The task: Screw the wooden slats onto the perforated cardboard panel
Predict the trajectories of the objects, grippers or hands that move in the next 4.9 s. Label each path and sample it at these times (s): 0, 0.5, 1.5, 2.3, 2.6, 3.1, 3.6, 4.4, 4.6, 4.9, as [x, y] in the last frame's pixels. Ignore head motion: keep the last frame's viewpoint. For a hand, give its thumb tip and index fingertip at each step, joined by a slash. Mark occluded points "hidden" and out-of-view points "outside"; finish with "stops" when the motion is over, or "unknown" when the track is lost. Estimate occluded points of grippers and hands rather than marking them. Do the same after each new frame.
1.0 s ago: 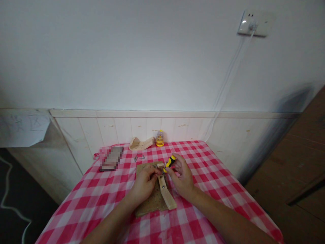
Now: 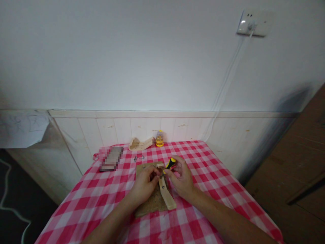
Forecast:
yellow and black screwdriver: [169, 165] [170, 169] [169, 170] [169, 163] [167, 166] [171, 166] [171, 167] [168, 173] [168, 172] [170, 170]
left hand: [157, 176]/[160, 176] [163, 183]/[163, 187] [162, 184]/[163, 188] [157, 176]/[162, 177] [157, 176]/[161, 177] [158, 176]/[161, 178] [159, 179]/[161, 180] [162, 183]/[163, 188] stops
right hand: [167, 169]/[171, 156] [168, 172]/[170, 157] [166, 172]/[170, 158] [167, 167]/[170, 153] [166, 169]/[167, 155] [164, 169]/[171, 158] [169, 169]/[173, 155] [168, 176]/[167, 161] stops

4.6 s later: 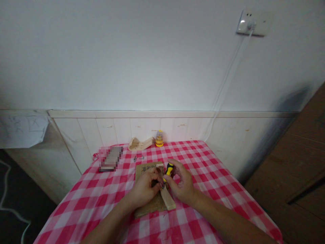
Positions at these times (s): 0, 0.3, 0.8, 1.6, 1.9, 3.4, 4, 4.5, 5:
yellow and black screwdriver: [168, 172] [169, 170] [171, 164] [166, 167] [166, 166] [168, 171] [168, 171] [172, 164] [168, 164]
left hand: [161, 183]/[163, 187] [160, 183]/[163, 186] [155, 175]/[160, 174] [155, 174]/[161, 176] [155, 175]/[160, 177] [160, 181]/[163, 186] [160, 182]/[163, 188] [156, 176]/[161, 172] [156, 177]/[162, 177]
right hand: [166, 175]/[167, 160] [166, 173]/[169, 160] [170, 166]/[173, 153] [168, 169]/[166, 157] [166, 169]/[166, 156] [169, 173]/[168, 159] [165, 174]/[167, 160] [169, 166]/[174, 153] [167, 168]/[169, 154]

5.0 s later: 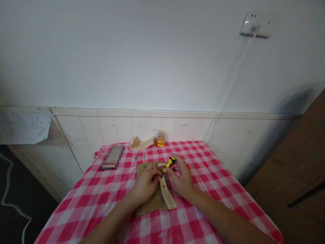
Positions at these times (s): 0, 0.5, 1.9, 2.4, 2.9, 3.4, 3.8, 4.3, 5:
yellow and black screwdriver: [169, 164] [167, 166] [169, 170] [172, 169] [170, 164] [168, 164] [170, 165] [172, 168] [169, 172]
left hand: [157, 176]/[163, 177] [157, 177]/[163, 178] [163, 182]/[164, 187] [159, 178]/[162, 178] [157, 176]/[162, 176] [157, 176]/[162, 177] [158, 176]/[162, 177] [163, 181]/[164, 187] [163, 183]/[164, 187]
right hand: [168, 167]/[170, 154] [167, 169]/[168, 156] [168, 173]/[170, 158] [168, 171]/[173, 158] [169, 166]/[172, 154] [167, 169]/[169, 156] [167, 169]/[171, 157] [170, 171]/[173, 157] [170, 175]/[170, 159]

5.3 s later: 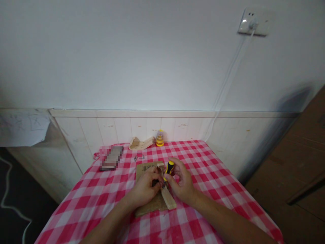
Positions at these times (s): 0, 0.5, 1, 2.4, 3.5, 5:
left hand: [161, 183]/[163, 187] [156, 177]/[160, 176] [155, 175]/[162, 176] [163, 183]/[165, 188] [159, 180]/[162, 180] [156, 176]/[162, 177]
right hand: [167, 174]/[169, 159] [167, 169]/[173, 157] [168, 167]/[171, 154] [168, 171]/[171, 156] [167, 171]/[170, 158] [166, 167]/[173, 157]

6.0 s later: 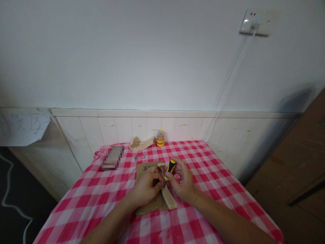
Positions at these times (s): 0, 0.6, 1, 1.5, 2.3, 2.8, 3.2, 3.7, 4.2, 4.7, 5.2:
left hand: [163, 182]/[164, 187] [161, 181]/[163, 185] [156, 175]/[161, 174] [156, 175]/[161, 176] [157, 175]/[161, 176] [163, 181]/[164, 187] [163, 182]/[164, 188] [162, 182]/[163, 188] [155, 175]/[162, 174] stops

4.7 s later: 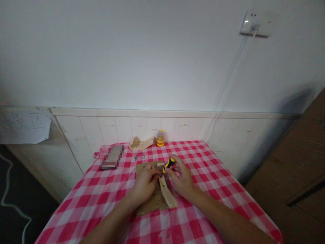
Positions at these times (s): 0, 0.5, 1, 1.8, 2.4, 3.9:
left hand: [156, 175]/[162, 176] [155, 175]/[162, 176] [159, 178]/[162, 181] [158, 180]/[163, 186] [156, 177]/[165, 178] [156, 176]/[163, 178]

